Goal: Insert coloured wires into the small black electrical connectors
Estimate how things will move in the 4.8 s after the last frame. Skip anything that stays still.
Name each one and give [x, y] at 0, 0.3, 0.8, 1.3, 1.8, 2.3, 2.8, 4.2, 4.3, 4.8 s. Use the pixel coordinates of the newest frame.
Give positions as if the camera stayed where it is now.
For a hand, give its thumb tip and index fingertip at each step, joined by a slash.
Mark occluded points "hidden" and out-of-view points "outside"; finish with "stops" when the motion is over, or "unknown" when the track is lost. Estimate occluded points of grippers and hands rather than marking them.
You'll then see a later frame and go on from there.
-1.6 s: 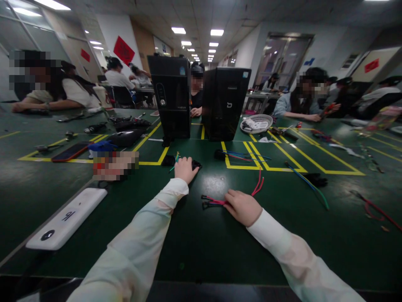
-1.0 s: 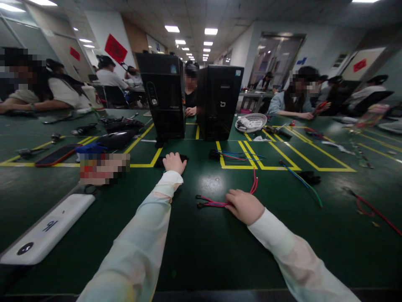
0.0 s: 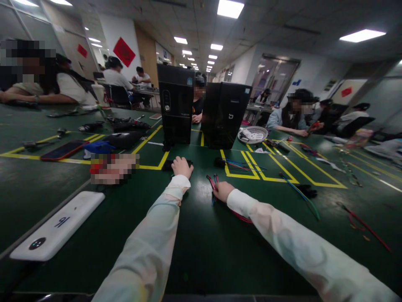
red wire bundle: [229, 208] [219, 203] [221, 204] [203, 188] [197, 192] [203, 182] stops
black connector with blue, red and green wires: [222, 163] [222, 163] [222, 163] [222, 163] [222, 163] [222, 163] [222, 163] [221, 167] [222, 168] [228, 185]
left hand: [192, 165]/[184, 161] [194, 163]/[186, 158] [202, 178]/[202, 175] [198, 189]/[199, 189] [199, 188]/[202, 186] [203, 200]/[209, 199] [208, 194]/[208, 189] [211, 191]/[216, 185] [211, 191]/[216, 185] [216, 204]/[216, 184]
right hand: [214, 191]/[216, 192] [209, 184]/[213, 185] [208, 187]/[212, 184] [191, 171]/[194, 170] [193, 164]/[191, 169] [224, 179]/[223, 178] [228, 179]/[225, 179] [225, 168]/[228, 164] [227, 170]/[229, 165] [233, 190]/[234, 182]

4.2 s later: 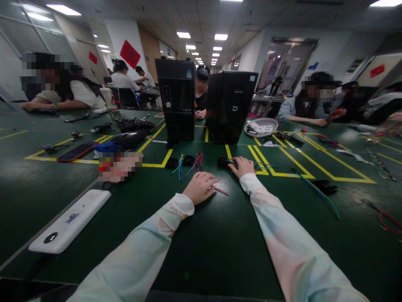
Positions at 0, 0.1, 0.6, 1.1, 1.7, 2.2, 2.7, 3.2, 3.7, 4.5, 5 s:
black connector with blue, red and green wires: [225, 163] [227, 164] [233, 182] [219, 207] stops
left hand: [214, 188]/[219, 182] [214, 188]/[219, 182] [218, 201]/[219, 181] [219, 220]/[215, 202] [218, 215]/[217, 201] stops
right hand: [230, 164]/[233, 160] [231, 166]/[234, 161] [238, 186]/[239, 179] [227, 213]/[224, 199] [235, 206]/[230, 207] [234, 207]/[230, 208] stops

